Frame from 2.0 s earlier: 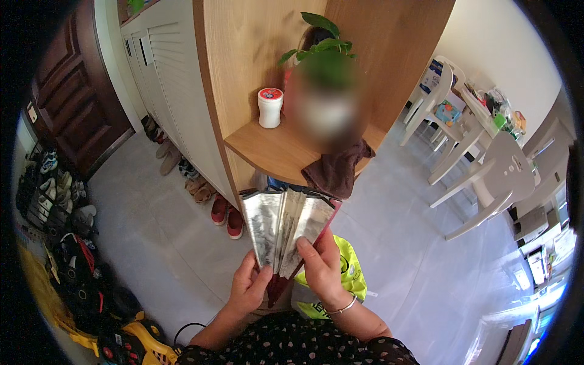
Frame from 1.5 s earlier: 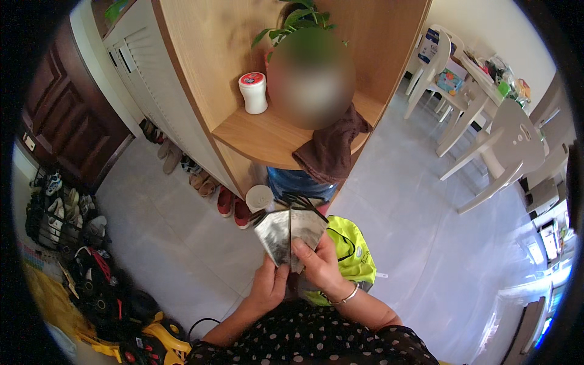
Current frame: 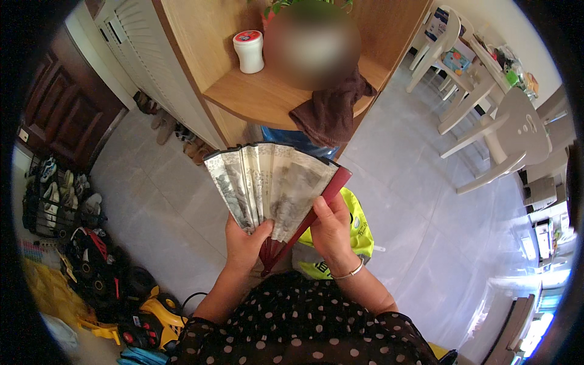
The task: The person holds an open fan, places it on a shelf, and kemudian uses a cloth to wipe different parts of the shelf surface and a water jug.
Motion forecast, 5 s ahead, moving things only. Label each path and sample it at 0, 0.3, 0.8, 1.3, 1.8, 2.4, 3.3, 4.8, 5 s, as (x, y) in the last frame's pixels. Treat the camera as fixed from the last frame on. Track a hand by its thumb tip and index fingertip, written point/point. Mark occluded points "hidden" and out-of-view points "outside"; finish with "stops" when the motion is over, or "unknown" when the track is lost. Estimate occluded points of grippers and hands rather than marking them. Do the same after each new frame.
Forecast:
folding paper fan with dark red ribs: (276, 196) (273, 196) (271, 195) (278, 205) (282, 212) (279, 213) (288, 219) (299, 226) (303, 226)
left hand: (268, 220)/(254, 198) (274, 223)/(265, 206) (270, 220)/(258, 200) (287, 234)/(283, 214) (288, 236)/(283, 218) (268, 223)/(270, 211) (282, 223)/(276, 204) (286, 221)/(284, 219) (290, 225)/(289, 223)
right hand: (314, 199)/(315, 179) (310, 208)/(306, 193) (316, 204)/(311, 191) (306, 217)/(301, 189) (302, 229)/(301, 192) (301, 236)/(301, 220) (300, 235)/(307, 208) (302, 241)/(311, 216) (304, 242)/(314, 215)

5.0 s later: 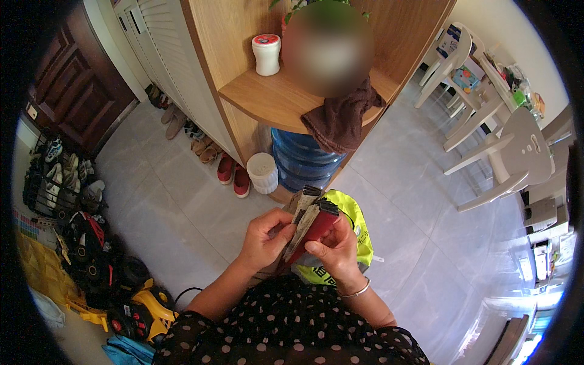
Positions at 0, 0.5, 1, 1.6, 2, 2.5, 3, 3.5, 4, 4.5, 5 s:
folding paper fan with dark red ribs: (305, 228) (316, 223) (313, 223) (304, 226) (304, 226) (284, 213) (237, 139) (242, 39) (252, 24) (254, 24) (257, 33)
left hand: (292, 226)/(291, 225) (295, 223)/(299, 206) (314, 248)/(305, 213) (300, 241)/(306, 239) (302, 244)/(305, 254) (261, 239)/(291, 234) (222, 186)/(239, 169) (220, 82)/(210, 64) (228, 55)/(225, 37) (237, 47)/(227, 41) (240, 54)/(232, 58)
right hand: (305, 243)/(317, 218) (318, 237)/(323, 208) (309, 235)/(322, 201) (293, 217)/(296, 207) (296, 209)/(295, 207) (283, 162)/(283, 166) (233, 83)/(229, 102) (257, 84)/(264, 59) (249, 90)/(258, 55) (251, 93)/(255, 57) (255, 95)/(259, 59)

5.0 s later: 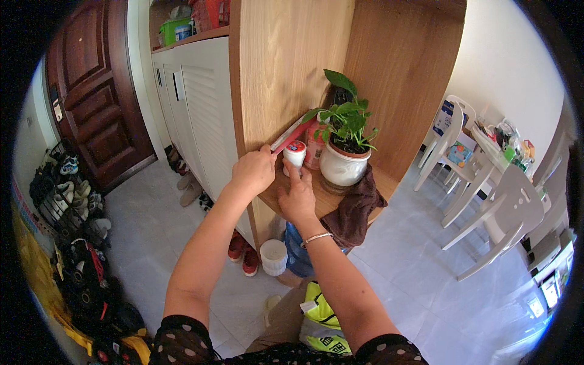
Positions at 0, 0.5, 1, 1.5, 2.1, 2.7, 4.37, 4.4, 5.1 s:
folding paper fan with dark red ribs: (288, 137) (291, 136) (298, 130) (293, 129) (297, 128) (309, 130) (296, 136) (296, 136) (285, 156)
small white jar with red lid: (294, 157) (294, 156) (297, 154) (295, 155) (302, 160) (309, 159) (304, 162) stops
left hand: (274, 155)/(265, 155) (266, 156)/(266, 147) (266, 151)/(281, 129) (261, 159)/(277, 133) (274, 159)/(286, 134) (282, 155)/(292, 136) (277, 172)/(279, 152) (277, 173)/(280, 153) (248, 203)/(253, 189)
right hand: (282, 192)/(288, 160) (281, 190)/(289, 161) (281, 191)/(291, 159) (292, 172)/(309, 145) (307, 160)/(310, 156) (312, 161)/(313, 155) (320, 129)/(330, 131) (320, 128)/(329, 131) (339, 199)/(327, 192)

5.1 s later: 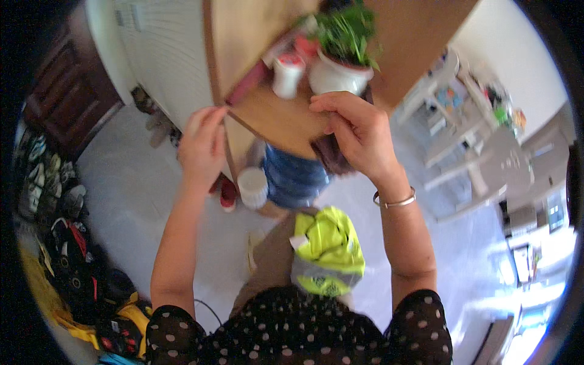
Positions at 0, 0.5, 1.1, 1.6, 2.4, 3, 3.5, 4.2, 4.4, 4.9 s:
round blue plastic hand fan: hidden hidden (365, 244) (386, 235) (205, 74) (253, 20) (265, 13) (272, 19) (275, 20) (277, 20)
neon yellow safety vest: (327, 250) (340, 251) (340, 256) (347, 280) (328, 272) (328, 258) stops
left hand: (217, 128)/(223, 110) (306, 289)/(317, 263) (286, 273)/(294, 266) (313, 291)/(322, 261) (188, 168)/(184, 158) (205, 86)/(217, 60) (215, 78)/(233, 50) (235, 69)/(242, 52) (240, 71)/(247, 54) (220, 95)/(225, 80)
right hand: (334, 117)/(320, 107) (361, 269)/(361, 263) (370, 271)/(371, 278) (384, 271)/(376, 273) (319, 251)/(318, 244) (331, 250)/(329, 245) (328, 251)/(325, 246) (326, 250)/(323, 245) stops

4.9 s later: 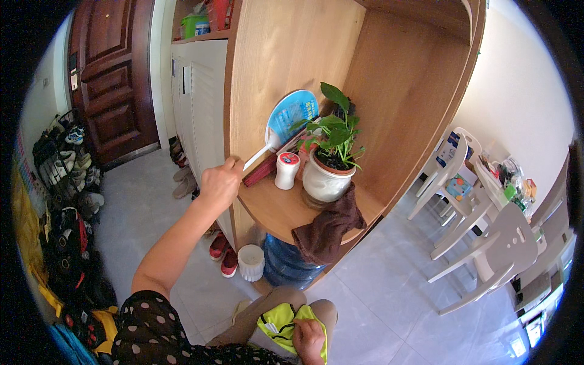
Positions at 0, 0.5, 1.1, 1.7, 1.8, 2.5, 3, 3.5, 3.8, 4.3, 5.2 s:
brown cloth: (328, 230) (328, 230) (337, 219) (343, 199) (341, 199) (344, 219) (337, 241) (342, 208) (339, 211) (353, 224) (431, 79)
left hand: (234, 176)/(240, 166) (239, 183)/(241, 178) (334, 194)/(308, 156) (328, 192)/(305, 155) (328, 192)/(306, 156) (327, 193)/(306, 159) (326, 190)/(306, 160) (327, 188)/(309, 158) (327, 189)/(309, 159) (328, 191)/(310, 160) (323, 195)/(308, 164)
right hand: (299, 326)/(297, 323) (300, 328)/(298, 322) (324, 235)/(338, 219) (354, 192)/(360, 187) (350, 197)/(356, 191) (334, 240)/(341, 234) (332, 262)/(338, 256) (349, 202)/(359, 191) (337, 210)/(356, 196) (364, 215)/(374, 204) (417, 86)/(428, 62)

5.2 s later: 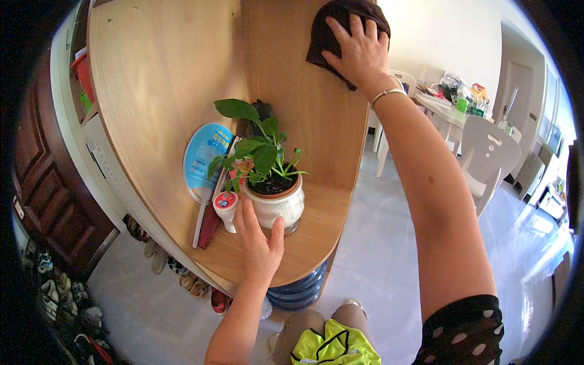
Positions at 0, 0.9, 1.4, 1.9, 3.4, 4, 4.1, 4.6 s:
brown cloth: (341, 35) (344, 48) (343, 53) (339, 61) (322, 88) (320, 92) (320, 93) (322, 99)
right hand: (328, 49)/(330, 18) (328, 65)/(329, 39) (327, 69)/(329, 44) (329, 75)/(333, 46) (328, 90)/(331, 62) (328, 95)/(330, 69) (328, 96)/(331, 70) (328, 106)/(331, 80)

